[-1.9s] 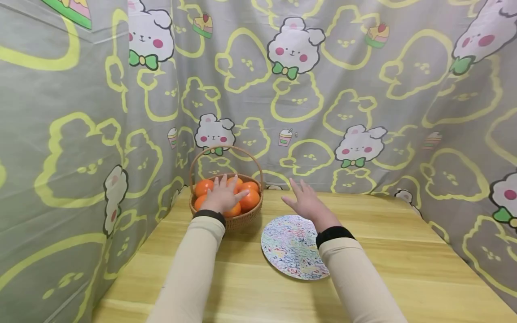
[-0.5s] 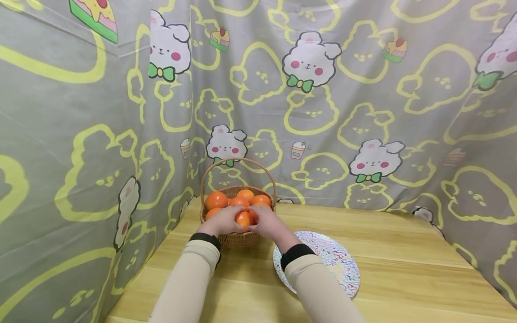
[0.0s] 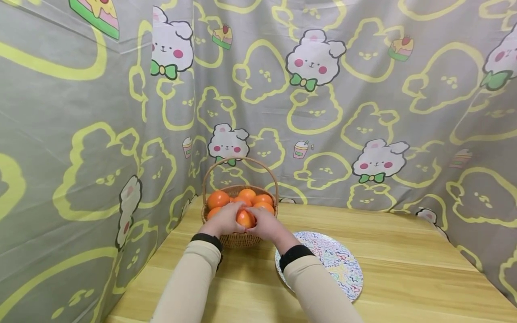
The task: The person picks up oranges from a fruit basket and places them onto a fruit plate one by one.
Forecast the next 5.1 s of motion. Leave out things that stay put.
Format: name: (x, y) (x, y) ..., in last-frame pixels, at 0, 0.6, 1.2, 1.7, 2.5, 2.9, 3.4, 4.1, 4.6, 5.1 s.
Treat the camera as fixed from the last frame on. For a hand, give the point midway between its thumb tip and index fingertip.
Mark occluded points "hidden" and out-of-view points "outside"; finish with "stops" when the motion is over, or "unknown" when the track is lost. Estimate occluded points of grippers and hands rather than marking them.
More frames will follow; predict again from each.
orange: (246, 218) (248, 209) (269, 204) (296, 207) (322, 234) (325, 243) (325, 244) (325, 246) stops
left hand: (252, 218) (255, 209) (271, 204) (297, 208) (325, 233) (328, 242) (328, 245) (326, 246) (326, 243) (322, 231)
right hand: (249, 221) (252, 211) (273, 207) (300, 210) (327, 237) (331, 244) (330, 247) (332, 248) (333, 244) (327, 231)

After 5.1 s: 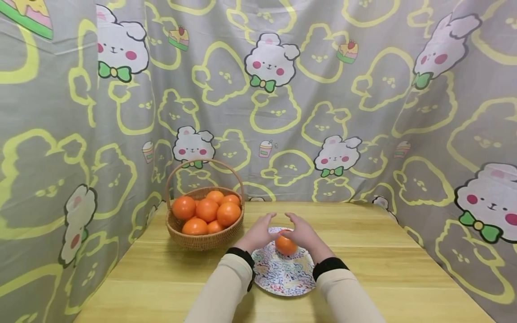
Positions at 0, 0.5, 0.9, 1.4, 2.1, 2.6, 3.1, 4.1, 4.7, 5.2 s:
orange: (229, 214) (229, 214) (229, 214) (229, 214) (227, 211) (227, 210) (227, 209) (241, 200) (261, 210) (264, 227)
left hand: (283, 225) (264, 210) (243, 204) (227, 205) (229, 210) (232, 209) (231, 209) (243, 201) (262, 212) (266, 230)
right hand: (289, 224) (271, 214) (255, 210) (244, 208) (237, 208) (236, 212) (235, 210) (248, 201) (267, 212) (270, 229)

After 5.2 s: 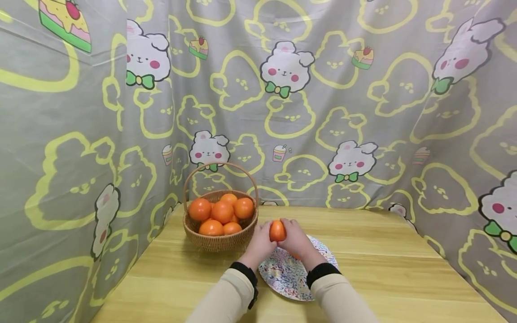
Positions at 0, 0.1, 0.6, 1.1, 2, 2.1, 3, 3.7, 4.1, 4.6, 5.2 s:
orange: (278, 231) (276, 234) (275, 242) (275, 242) stops
left hand: (279, 233) (279, 236) (278, 244) (280, 245) (276, 242) (276, 240) (266, 217) (236, 204) (222, 204) (211, 204) (219, 223)
right hand: (284, 233) (283, 235) (281, 246) (280, 247) (283, 243) (284, 242) (283, 217) (270, 210) (257, 209) (249, 208) (237, 215)

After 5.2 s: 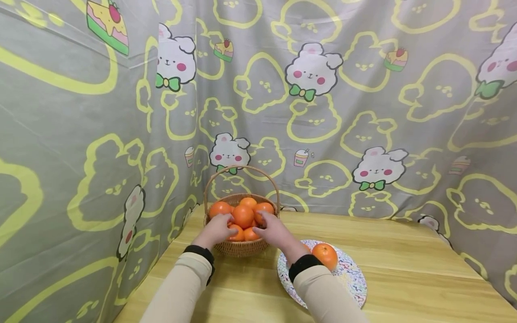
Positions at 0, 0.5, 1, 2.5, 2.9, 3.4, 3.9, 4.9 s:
orange: (234, 233) (235, 233) (243, 227) (294, 228) (299, 250) (292, 272) stops
left hand: (241, 228) (246, 232) (251, 218) (299, 222) (304, 248) (297, 272) (294, 271) (291, 262)
right hand: (259, 221) (257, 223) (255, 224) (302, 226) (306, 249) (300, 272) (299, 270) (299, 262)

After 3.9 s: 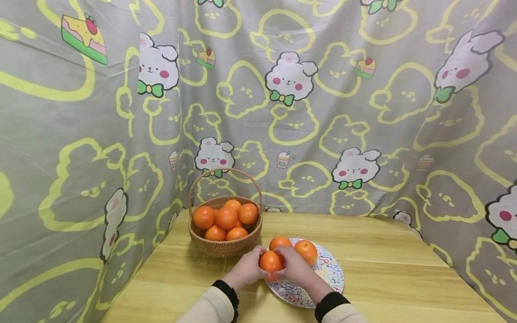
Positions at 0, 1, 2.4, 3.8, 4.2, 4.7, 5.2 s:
left hand: (274, 266) (271, 258) (243, 216) (233, 218) (233, 218) (229, 213) (234, 209)
right hand: (278, 265) (279, 257) (255, 216) (236, 216) (235, 217) (236, 211) (241, 208)

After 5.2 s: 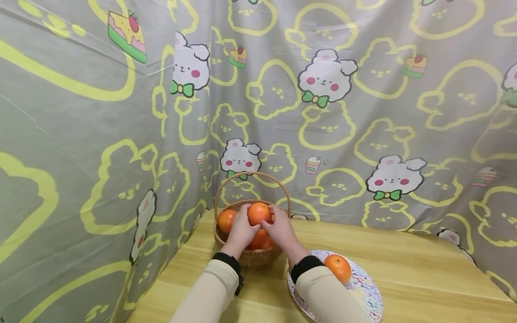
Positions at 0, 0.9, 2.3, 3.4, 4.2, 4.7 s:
orange: (259, 214) (291, 226) (332, 278) (321, 301) stops
left hand: (261, 216) (293, 226) (333, 281) (318, 297) (316, 295) (307, 267)
right hand: (269, 215) (299, 226) (337, 279) (327, 300) (328, 292) (316, 265)

